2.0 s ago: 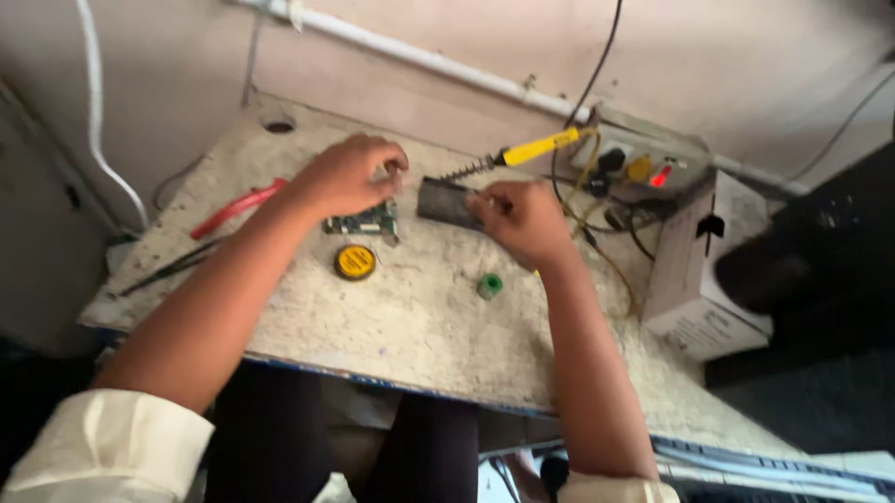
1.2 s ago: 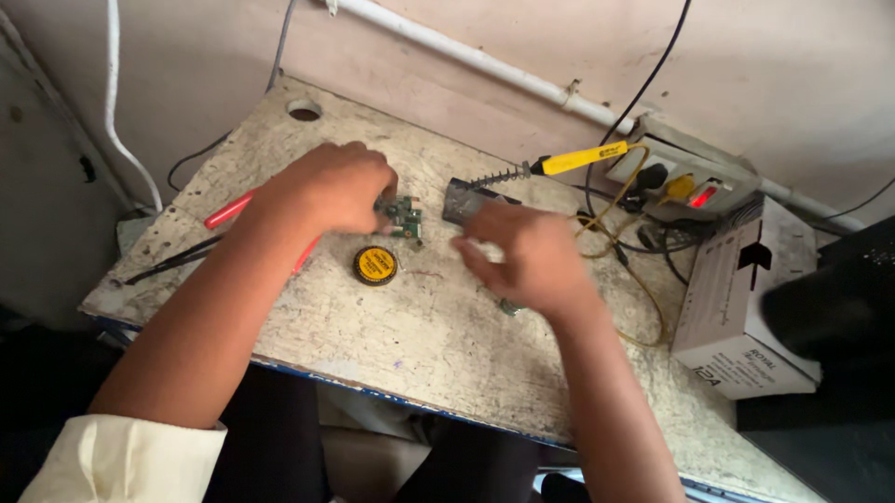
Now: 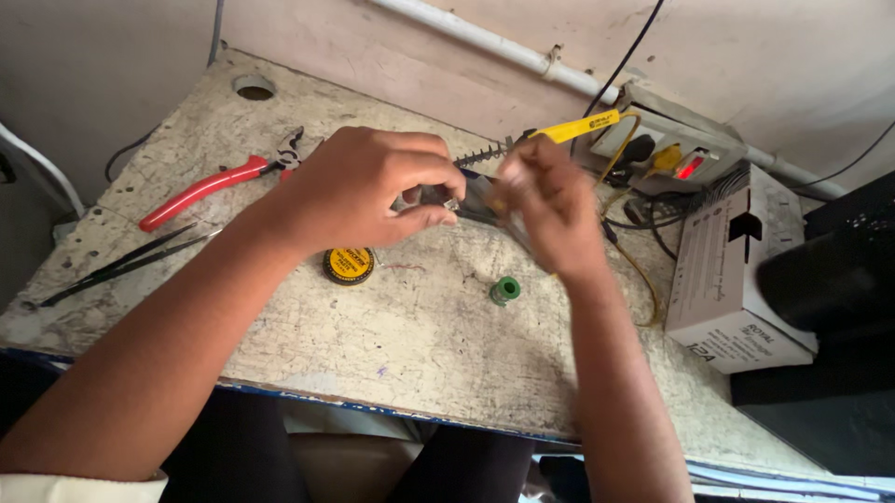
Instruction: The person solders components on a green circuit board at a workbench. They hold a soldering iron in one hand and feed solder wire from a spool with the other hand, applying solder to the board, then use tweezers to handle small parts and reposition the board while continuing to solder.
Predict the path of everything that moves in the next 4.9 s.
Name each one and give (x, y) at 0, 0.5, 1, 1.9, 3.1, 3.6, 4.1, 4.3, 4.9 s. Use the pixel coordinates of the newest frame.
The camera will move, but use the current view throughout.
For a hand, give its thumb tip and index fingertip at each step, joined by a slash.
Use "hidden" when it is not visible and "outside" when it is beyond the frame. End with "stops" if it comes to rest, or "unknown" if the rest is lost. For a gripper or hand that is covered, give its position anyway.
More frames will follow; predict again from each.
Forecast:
yellow soldering iron: (562, 131) (559, 133) (592, 134) (623, 156) (588, 166) (568, 169) (526, 174) stops
left hand: (453, 227)/(454, 199) (436, 228)/(451, 197) (419, 206)/(431, 185) (397, 219)/(408, 210) (392, 203)/(417, 196) (375, 214)/(416, 201) (376, 216)/(414, 205) (379, 215)/(416, 204) (386, 263)/(420, 211)
right hand: (502, 166)/(501, 171) (561, 118)/(552, 125) (618, 111)/(598, 115) (663, 136)/(643, 133) (618, 133)/(604, 133) (600, 140)/(584, 144) (562, 150)/(543, 149) stops

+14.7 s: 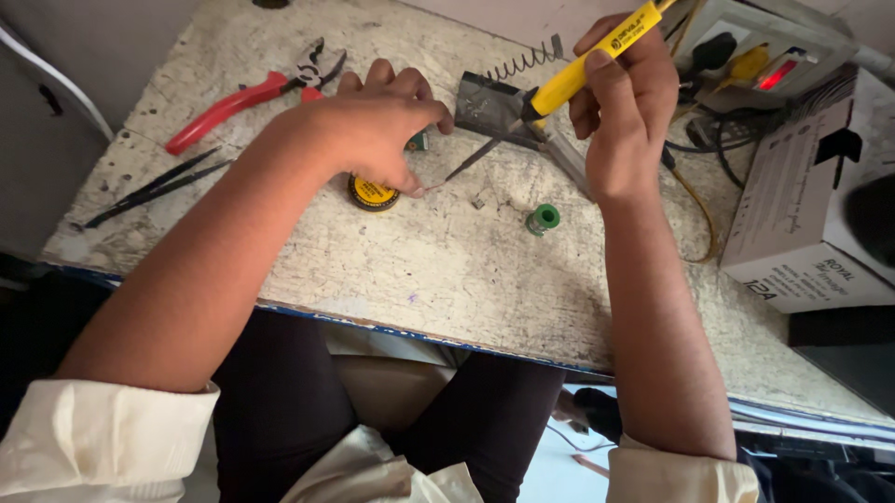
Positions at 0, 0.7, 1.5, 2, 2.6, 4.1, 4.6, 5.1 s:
yellow soldering iron: (562, 85) (563, 87) (566, 85) (565, 88) (625, 84) (612, 90) stops
right hand: (604, 57)/(589, 60) (603, 59)/(587, 56) (609, 56)/(592, 53) (607, 52)/(591, 59) (674, 46)/(653, 63) (662, 50)/(640, 64) stops

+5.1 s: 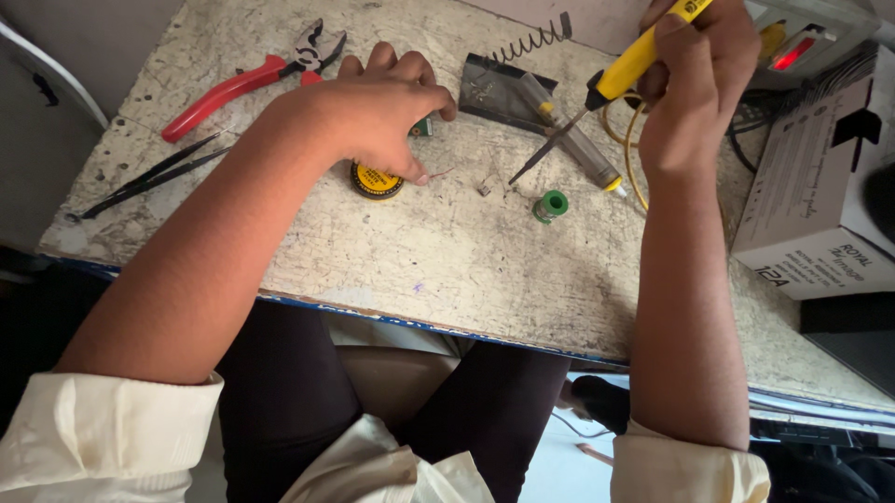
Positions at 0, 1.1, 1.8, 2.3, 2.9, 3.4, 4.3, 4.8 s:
yellow soldering iron: (626, 68) (575, 70) (571, 69) (576, 69) (575, 69) (568, 71) (568, 68) (561, 74)
right hand: (676, 27)/(655, 44) (628, 32)/(608, 41) (617, 34)/(599, 44) (627, 29)/(605, 42) (626, 31)/(607, 42) (614, 34)/(595, 41) (617, 32)/(597, 41) (606, 38)/(590, 42)

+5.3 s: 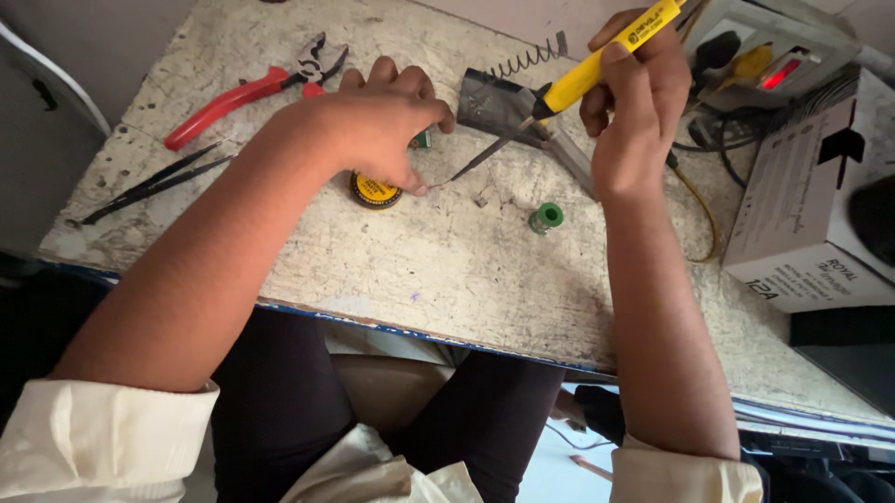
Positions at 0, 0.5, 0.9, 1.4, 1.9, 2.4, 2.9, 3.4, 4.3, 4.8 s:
yellow soldering iron: (575, 82) (572, 87) (570, 86) (568, 84) (565, 84) (570, 83) (561, 86) stops
right hand: (620, 51)/(601, 57) (618, 54)/(599, 58) (620, 50)/(600, 54) (611, 54)/(596, 56) (611, 52)/(594, 57) (615, 49)/(597, 54) (608, 52)/(589, 57) (597, 57)/(583, 60) (611, 50)/(594, 58) (608, 53)/(589, 59)

